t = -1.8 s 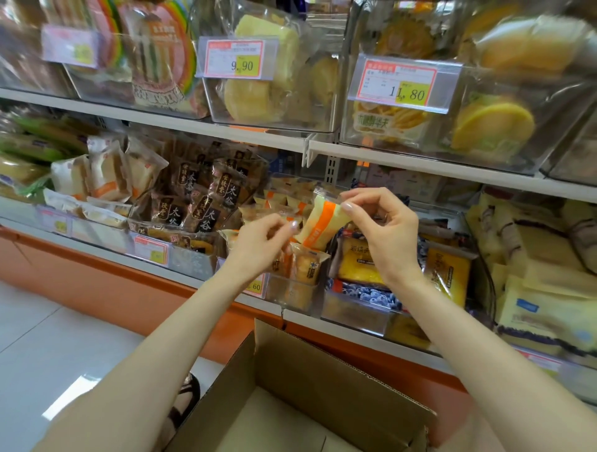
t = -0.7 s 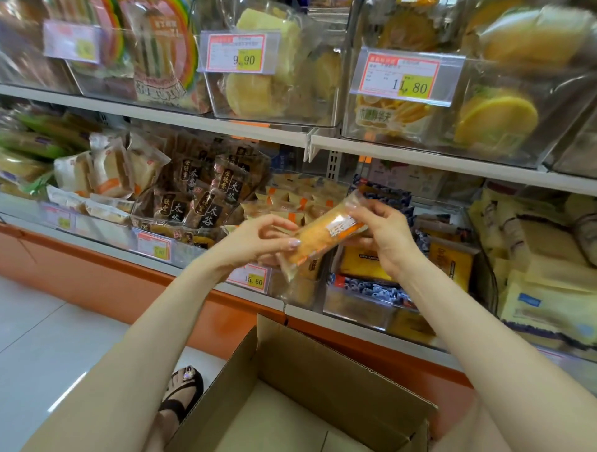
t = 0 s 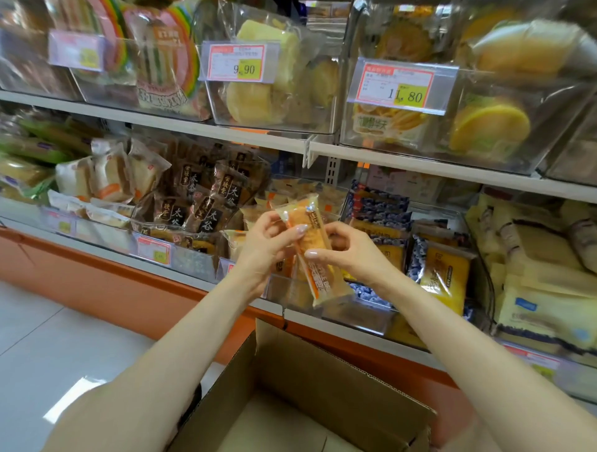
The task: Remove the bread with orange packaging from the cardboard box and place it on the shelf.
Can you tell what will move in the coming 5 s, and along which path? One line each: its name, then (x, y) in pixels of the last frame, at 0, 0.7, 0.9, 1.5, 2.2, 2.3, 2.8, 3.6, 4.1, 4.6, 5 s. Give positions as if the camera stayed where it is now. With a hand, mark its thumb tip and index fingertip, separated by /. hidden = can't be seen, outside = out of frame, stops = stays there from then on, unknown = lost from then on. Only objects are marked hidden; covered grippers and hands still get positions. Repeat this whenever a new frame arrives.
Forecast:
orange-striped bread packet: (313, 250) (307, 249) (306, 254) (305, 257) (305, 267) stops
orange-striped bread packet: hidden hidden hidden hidden (313, 232) (313, 234) (318, 228) (316, 222) (313, 247) (315, 252) (348, 243)
left hand: (303, 229)/(295, 214) (302, 253)/(299, 200) (303, 256)/(308, 217) (301, 259)/(304, 229) (303, 264)/(304, 253) (306, 264)/(300, 257) (312, 251)/(313, 238) (304, 239)/(292, 201) (283, 258)/(310, 243) (314, 267)/(312, 252) (298, 270)/(302, 275)
right hand: (304, 251)/(310, 234) (294, 260)/(318, 214) (325, 251)/(319, 220) (317, 236)/(317, 235) (322, 218)/(320, 217) (321, 226)/(318, 225) (329, 219)/(331, 218) (329, 217)/(332, 216) (343, 224)/(339, 215) (314, 221)/(329, 193) (353, 219)/(367, 200)

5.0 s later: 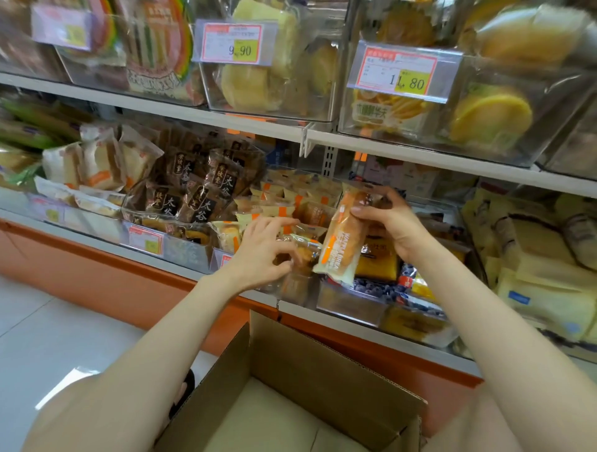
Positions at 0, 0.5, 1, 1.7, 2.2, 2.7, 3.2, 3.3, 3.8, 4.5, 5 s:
orange-striped bread packet: (344, 235) (328, 231) (312, 230) (302, 245) (301, 260) stops
orange-striped bread packet: hidden hidden hidden hidden hidden hidden (316, 212) (314, 205) (309, 203) (292, 199) (309, 210)
left hand: (294, 261)/(297, 266) (286, 247)/(297, 245) (297, 264)/(288, 236) (300, 254)/(295, 190) (293, 266)/(295, 245) (313, 251)/(306, 214) (321, 238)/(314, 213) (321, 239)/(314, 213) (298, 212)/(272, 174) (270, 205)/(270, 201) (285, 219)/(275, 190)
right hand: (349, 210)/(365, 191) (340, 213)/(361, 191) (314, 214)/(331, 191) (307, 223)/(314, 216) (299, 251)/(308, 242) (334, 207)/(335, 198) (326, 198)/(331, 200) (325, 195)/(330, 196) (318, 191)/(318, 190) (327, 202)/(338, 179) (338, 199)/(338, 184)

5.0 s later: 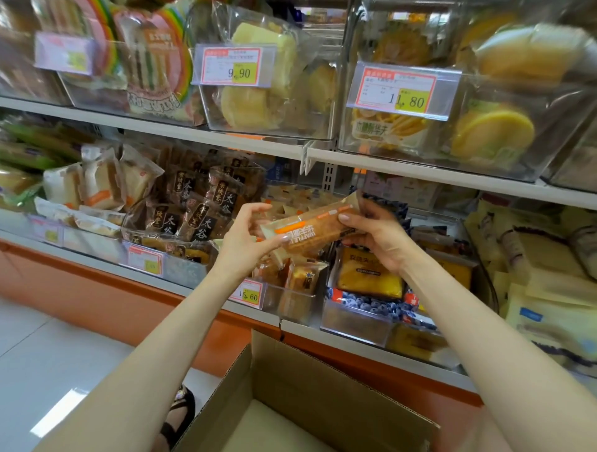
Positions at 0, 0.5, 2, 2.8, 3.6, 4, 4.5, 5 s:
orange-striped bread packet: (311, 227) (322, 242) (303, 272) (302, 282) stops
left hand: (287, 237)/(276, 208) (303, 282)/(290, 251) (298, 283)/(294, 250) (297, 279)/(293, 263) (263, 253)/(260, 249) (261, 244)/(266, 243) (285, 263)/(286, 251) (278, 232)/(275, 230)
right hand: (339, 216)/(340, 201) (342, 228)/(347, 207) (302, 262)/(305, 247) (308, 269)/(310, 265) (298, 264)/(305, 257) (300, 264)/(305, 259) (300, 265)/(305, 257) (300, 255)/(305, 254)

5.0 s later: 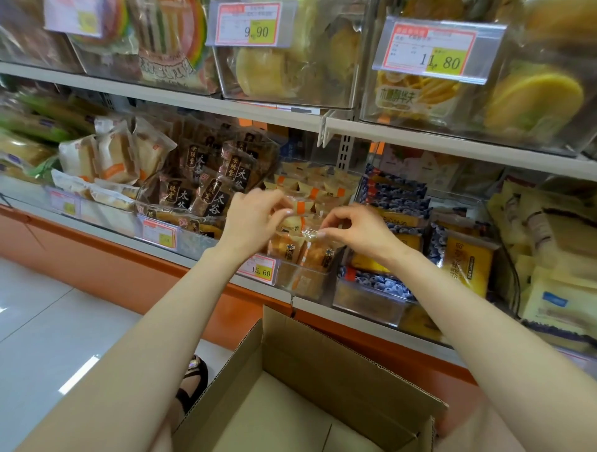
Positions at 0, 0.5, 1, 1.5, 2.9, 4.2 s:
orange-striped bread packet: (294, 222) (291, 216) (259, 190) (265, 183) (322, 196) (290, 226)
left hand: (292, 208)/(289, 206) (278, 194)/(275, 194) (223, 166)/(223, 167) (216, 172)/(219, 169) (282, 219)/(284, 204) (284, 213)/(284, 206)
right hand: (314, 232)/(320, 231) (328, 218)/(324, 215) (305, 214)/(300, 201) (300, 196)/(299, 186) (351, 187)/(360, 173) (301, 216)/(302, 215)

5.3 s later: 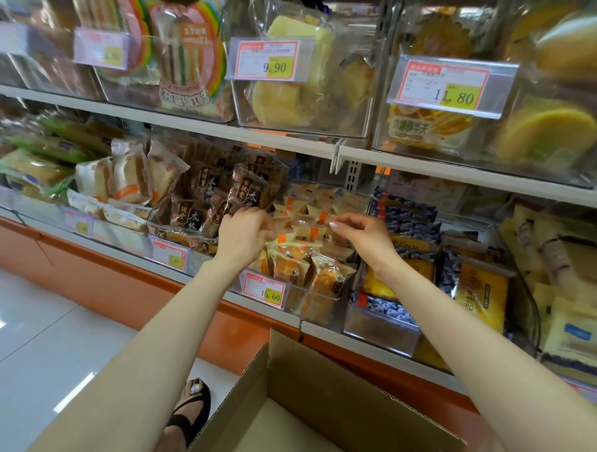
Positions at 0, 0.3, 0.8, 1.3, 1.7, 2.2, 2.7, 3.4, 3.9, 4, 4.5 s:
orange-striped bread packet: (279, 233) (263, 215) (269, 200) (298, 219) (303, 207) (293, 224) (289, 225) (277, 229) hidden hidden hidden
orange-striped bread packet: (260, 263) (260, 263) (260, 263) (260, 263) (260, 263) (260, 263) (260, 263) (260, 263) (257, 260) (255, 254) (215, 220)
left hand: (271, 226)/(269, 225) (233, 190)/(232, 192) (220, 186)/(219, 187) (251, 204)/(257, 200) (260, 217)/(248, 189) (271, 223)/(277, 191) (275, 220)/(283, 211) (275, 232)/(269, 224) (253, 240)/(252, 238) (251, 237)/(252, 238) (172, 197)/(174, 200)
right hand: (330, 221)/(326, 219) (321, 220)/(318, 217) (313, 216)/(311, 201) (333, 219)/(337, 210) (331, 211)/(338, 199) (312, 215)/(317, 205) (312, 221)/(308, 205) (325, 223)/(318, 215) (290, 264)/(288, 248) (296, 259)/(297, 253) (293, 249)/(292, 235)

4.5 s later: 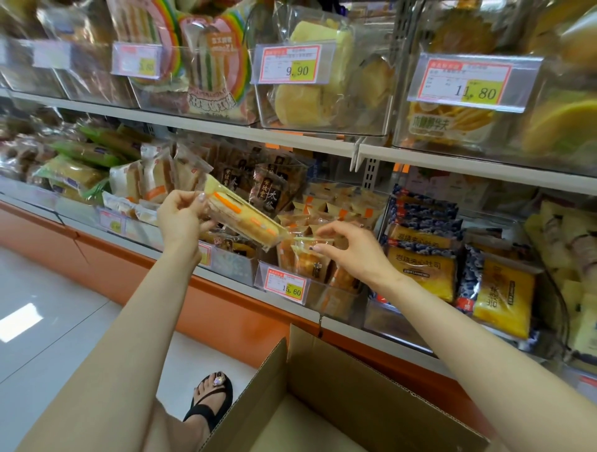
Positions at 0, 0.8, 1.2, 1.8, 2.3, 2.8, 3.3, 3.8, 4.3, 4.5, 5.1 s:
orange-striped bread packet: (243, 216) (298, 223) (297, 218) (285, 236) (283, 247) stops
orange-striped bread packet: hidden hidden hidden hidden hidden hidden (322, 228) (322, 229) (313, 224) (300, 210) (294, 205)
left hand: (200, 196)/(202, 199) (259, 220)/(251, 196) (290, 242)/(283, 215) (283, 254)/(282, 194) (275, 244)/(283, 226) (273, 248)/(282, 232) (301, 229)/(302, 218) (313, 240)/(306, 234) (308, 215)/(302, 212) (272, 199)/(268, 203) (252, 200)/(244, 192)
right hand: (313, 245)/(313, 232) (318, 214)/(320, 201) (320, 211)/(323, 193) (304, 252)/(311, 207) (318, 251)/(324, 254) (312, 248)/(312, 227) (344, 218)/(338, 211) (333, 225)/(335, 225) (314, 203)/(311, 200) (330, 207)/(330, 190) (339, 224)/(329, 194)

